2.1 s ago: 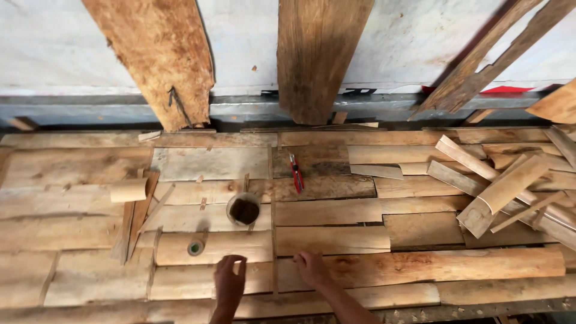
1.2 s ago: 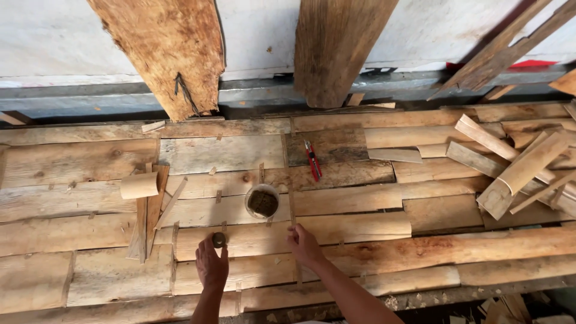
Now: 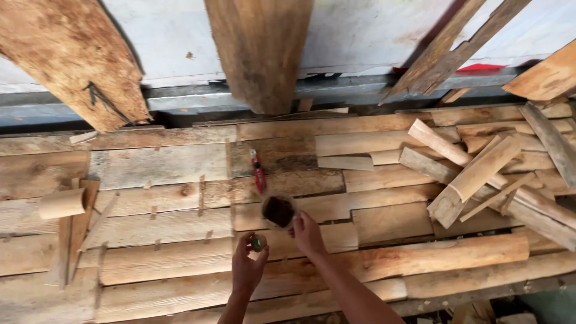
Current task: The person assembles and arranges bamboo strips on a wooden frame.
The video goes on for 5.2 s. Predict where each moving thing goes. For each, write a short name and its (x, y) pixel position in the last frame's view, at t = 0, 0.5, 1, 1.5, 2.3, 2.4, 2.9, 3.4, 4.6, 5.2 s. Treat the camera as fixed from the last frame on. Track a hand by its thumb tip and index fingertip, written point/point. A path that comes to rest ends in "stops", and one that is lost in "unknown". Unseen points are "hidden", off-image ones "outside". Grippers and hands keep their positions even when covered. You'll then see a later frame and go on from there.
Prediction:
tape roll with green core: (257, 243) (376, 237) (386, 231) (388, 243) (384, 242) (384, 240) (380, 233) (398, 230) (379, 229) (381, 231)
plastic cup with dark sponge: (279, 212) (409, 202) (409, 201) (416, 205) stops
length of brown paper tape: hidden hidden hidden hidden hidden hidden (415, 221) hidden (404, 229) (400, 237)
left hand: (267, 248)/(254, 234) (388, 239)/(375, 235) (394, 235)/(385, 233) (398, 240)/(393, 237) (392, 236)/(380, 242) (392, 235)/(381, 239) (390, 228)/(385, 238) (408, 225)/(401, 233) (387, 222)/(382, 234) (388, 225)/(383, 236)
right hand: (294, 216)/(293, 210) (426, 210)/(419, 211) (424, 209)/(425, 204) (393, 230)/(385, 229) (390, 231)/(392, 235) (392, 228)/(394, 231) (431, 209)/(429, 206) (416, 230)/(409, 228) (411, 233)/(406, 228) (398, 226)/(397, 227)

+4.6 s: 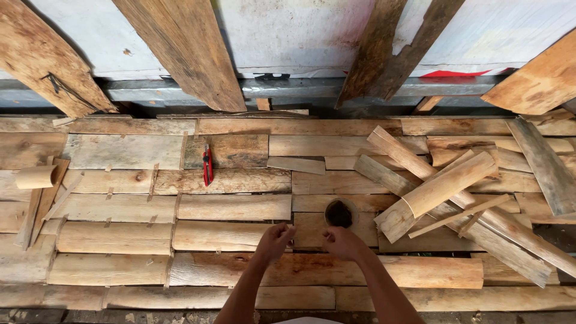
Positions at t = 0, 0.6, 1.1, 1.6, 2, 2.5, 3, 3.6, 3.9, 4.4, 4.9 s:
tape roll with green core: (286, 233) (287, 236) (273, 231) (258, 212) (260, 199) (296, 219) (302, 221) (312, 215) (356, 188) (362, 187) (361, 180)
length of brown paper tape: (310, 238) (297, 245) (282, 225) (275, 221) (271, 218) hidden hidden (300, 219) (297, 222) (309, 216) (309, 216)
left hand: (294, 228)/(290, 239) (294, 231)/(290, 241) (283, 231)/(280, 231) (262, 217)/(263, 212) (265, 206)/(264, 203) (297, 223)/(294, 213) (310, 231)/(299, 210) (319, 225)/(306, 200) (297, 209)/(296, 204) (294, 188)/(290, 183) (277, 164)/(267, 152)
right hand: (322, 243)/(324, 237) (298, 234)/(302, 234) (284, 224)/(288, 227) (264, 212)/(267, 215) (281, 205)/(281, 208) (306, 208)/(303, 204) (316, 213)/(311, 207) (314, 211)/(313, 207) (357, 186)/(358, 181) (364, 182)/(368, 176) (325, 162)/(330, 159)

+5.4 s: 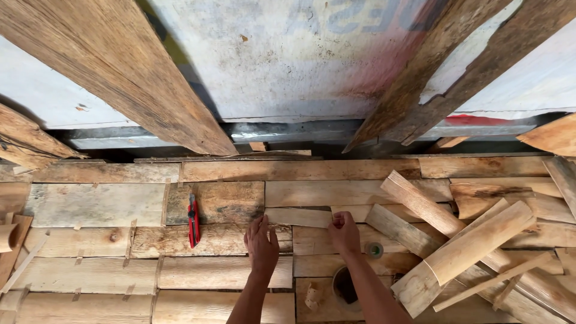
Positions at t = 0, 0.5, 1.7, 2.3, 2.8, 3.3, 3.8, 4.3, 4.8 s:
left hand: (272, 228)/(266, 215) (269, 226)/(266, 217) (273, 235)/(267, 219) (272, 237)/(267, 221) (281, 241)/(272, 221) stops

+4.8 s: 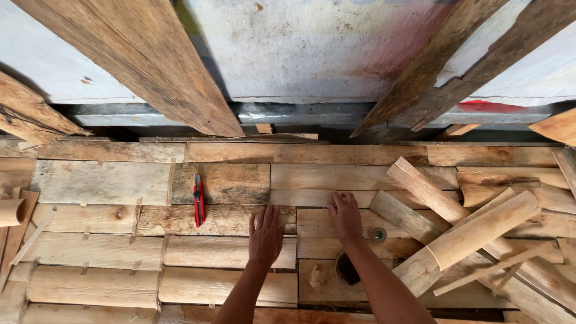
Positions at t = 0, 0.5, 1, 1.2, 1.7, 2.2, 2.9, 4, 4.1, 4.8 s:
left hand: (283, 227)/(275, 206) (295, 218)/(281, 201) (293, 214)/(283, 189) (294, 214)/(284, 189) (293, 213)/(284, 190) (266, 202)/(268, 181) (273, 199)/(268, 181) (266, 199)/(268, 182) stops
right hand: (328, 205)/(334, 192) (328, 208)/(333, 193) (324, 203)/(333, 192) (316, 197)/(318, 178) (297, 194)/(293, 174) (296, 195)/(292, 175) (287, 208)/(293, 177) (291, 210)/(291, 192) (288, 213)/(291, 194) (276, 208)/(277, 197)

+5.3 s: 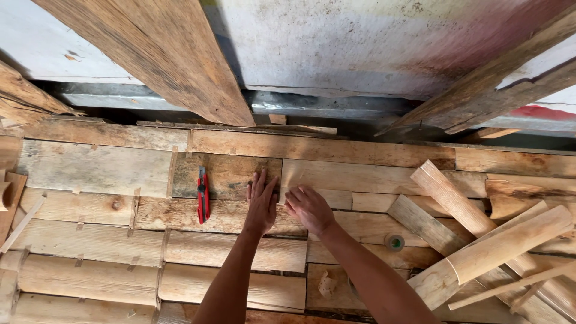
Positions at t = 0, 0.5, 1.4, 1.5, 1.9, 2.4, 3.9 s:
short grayish veneer strip: (322, 198) (322, 198) (324, 198) (327, 199) (336, 201) (336, 201) (318, 198)
left hand: (274, 194)/(276, 176) (273, 195)/(276, 177) (277, 196)/(281, 181) (277, 196)/(281, 181) (276, 196)/(279, 177) (275, 198)/(280, 179) (281, 200)/(287, 181)
right hand: (287, 206)/(289, 194) (287, 209)/(290, 196) (290, 198)/(290, 188) (291, 195)/(290, 171) (290, 192)/(292, 169) (290, 193)/(291, 169) (305, 216)/(313, 210)

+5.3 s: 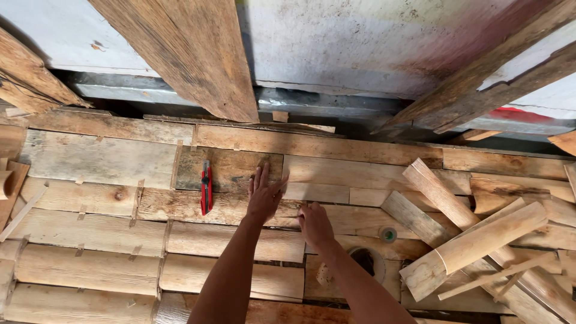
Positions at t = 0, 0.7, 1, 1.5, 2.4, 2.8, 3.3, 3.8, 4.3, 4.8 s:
left hand: (282, 195)/(288, 178) (285, 197)/(288, 176) (285, 196)/(288, 177) (285, 195)/(289, 176) (277, 190)/(287, 174) (276, 191)/(286, 174) (275, 192)/(282, 170) (276, 193)/(279, 170) (272, 191)/(278, 172) (284, 223)/(283, 207)
right hand: (299, 220)/(302, 216) (298, 219)/(301, 216) (297, 220)/(302, 217) (300, 214)/(304, 213) (302, 206)/(304, 185) (309, 200)/(306, 185) (313, 197)/(301, 171) (314, 196)/(306, 171) (321, 196)/(318, 177) (309, 285)/(316, 254)

